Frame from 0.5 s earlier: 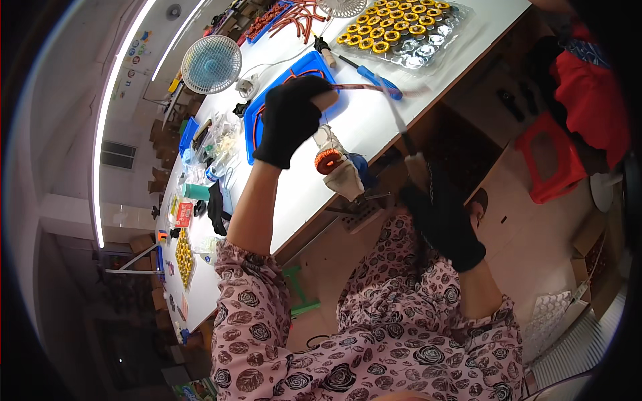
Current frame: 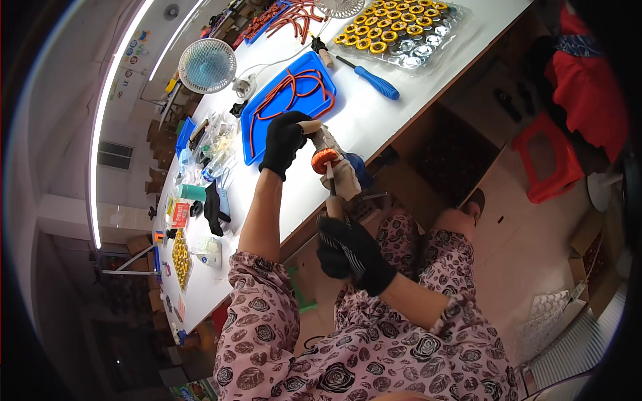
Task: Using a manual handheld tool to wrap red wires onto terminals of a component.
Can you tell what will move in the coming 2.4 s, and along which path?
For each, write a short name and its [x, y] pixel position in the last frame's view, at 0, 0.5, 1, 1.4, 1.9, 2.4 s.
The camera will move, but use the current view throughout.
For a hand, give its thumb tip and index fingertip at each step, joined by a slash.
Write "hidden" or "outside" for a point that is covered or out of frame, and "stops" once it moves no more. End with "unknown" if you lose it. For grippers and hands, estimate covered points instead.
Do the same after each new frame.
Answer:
wooden-handled metal hook tool: [334, 205] [349, 216] [356, 231] [358, 233] [463, 293] [381, 250]
red wire being wound: [313, 138] [329, 151] [331, 151] [333, 155] [330, 141] [330, 143]
left hand: [314, 126]/[313, 126] [313, 142]/[320, 138] [318, 145]/[328, 137] [321, 144]/[331, 140] [320, 139]/[328, 135] [320, 142]/[324, 136]
right hand: [334, 229]/[343, 242] [344, 237]/[352, 248] [355, 253]/[365, 259] [360, 256]/[368, 267] [446, 314]/[449, 316] [386, 267]/[390, 279]

